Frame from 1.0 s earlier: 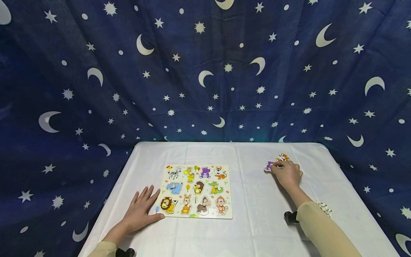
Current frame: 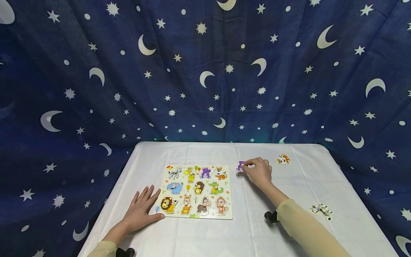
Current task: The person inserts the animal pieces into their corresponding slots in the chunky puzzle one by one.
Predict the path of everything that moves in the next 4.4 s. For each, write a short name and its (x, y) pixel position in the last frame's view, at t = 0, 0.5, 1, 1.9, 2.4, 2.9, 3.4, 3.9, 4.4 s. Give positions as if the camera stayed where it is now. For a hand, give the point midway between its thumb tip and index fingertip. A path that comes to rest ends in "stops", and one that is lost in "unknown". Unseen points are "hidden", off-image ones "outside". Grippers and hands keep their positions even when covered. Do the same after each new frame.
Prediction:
purple hippo puzzle piece: (241, 166) (226, 168) (213, 171) (205, 172) stops
right hand: (245, 167) (229, 169) (214, 172) (207, 173) stops

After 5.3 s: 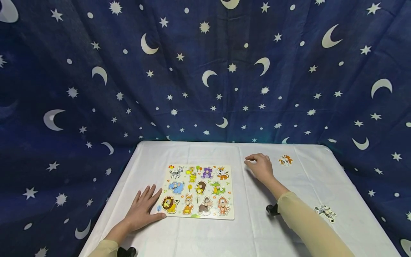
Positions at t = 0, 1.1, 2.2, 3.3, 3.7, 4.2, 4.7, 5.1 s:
orange tiger puzzle piece: (286, 160) (285, 160) (285, 160) (280, 163) (280, 163) (281, 164) (273, 164) (262, 164)
right hand: (247, 161) (293, 162) (293, 161) (288, 167) (287, 165) (287, 165) (278, 165) (267, 165)

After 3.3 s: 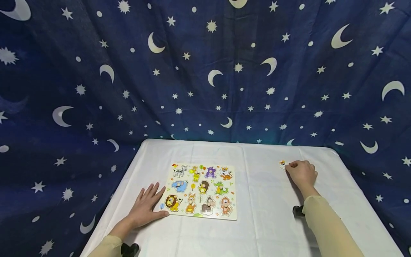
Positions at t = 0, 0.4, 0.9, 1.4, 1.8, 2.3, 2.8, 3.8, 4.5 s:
orange tiger puzzle piece: (284, 165) (285, 165) (285, 166) (277, 166) (266, 165) (254, 167) (243, 169) (227, 172) (226, 173)
right hand: (292, 169) (292, 167) (291, 167) (282, 167) (271, 166) (259, 169) (245, 171) (229, 174) (228, 175)

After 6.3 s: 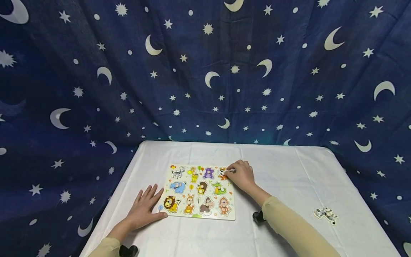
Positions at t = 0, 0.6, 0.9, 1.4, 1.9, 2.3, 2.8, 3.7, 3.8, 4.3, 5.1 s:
zebra puzzle piece: (326, 214) (326, 214) (326, 214) (326, 214) (325, 214) (324, 214) (324, 214) (327, 208) (323, 203) (293, 190) (285, 189)
right hand: (228, 173) (260, 171) (288, 177) (327, 208) (333, 216) (332, 215) (331, 215) (333, 210) (329, 206) (298, 193) (288, 193)

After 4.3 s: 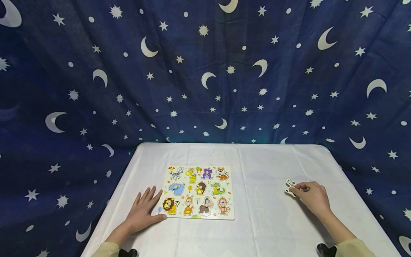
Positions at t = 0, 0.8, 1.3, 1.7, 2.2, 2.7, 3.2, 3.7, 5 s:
zebra puzzle piece: (291, 188) (283, 187) (283, 187) (283, 188) (283, 187) (283, 185) (264, 177) (234, 173) (184, 174)
right hand: (296, 191) (286, 191) (287, 190) (287, 189) (286, 188) (287, 187) (267, 178) (236, 173) (186, 173)

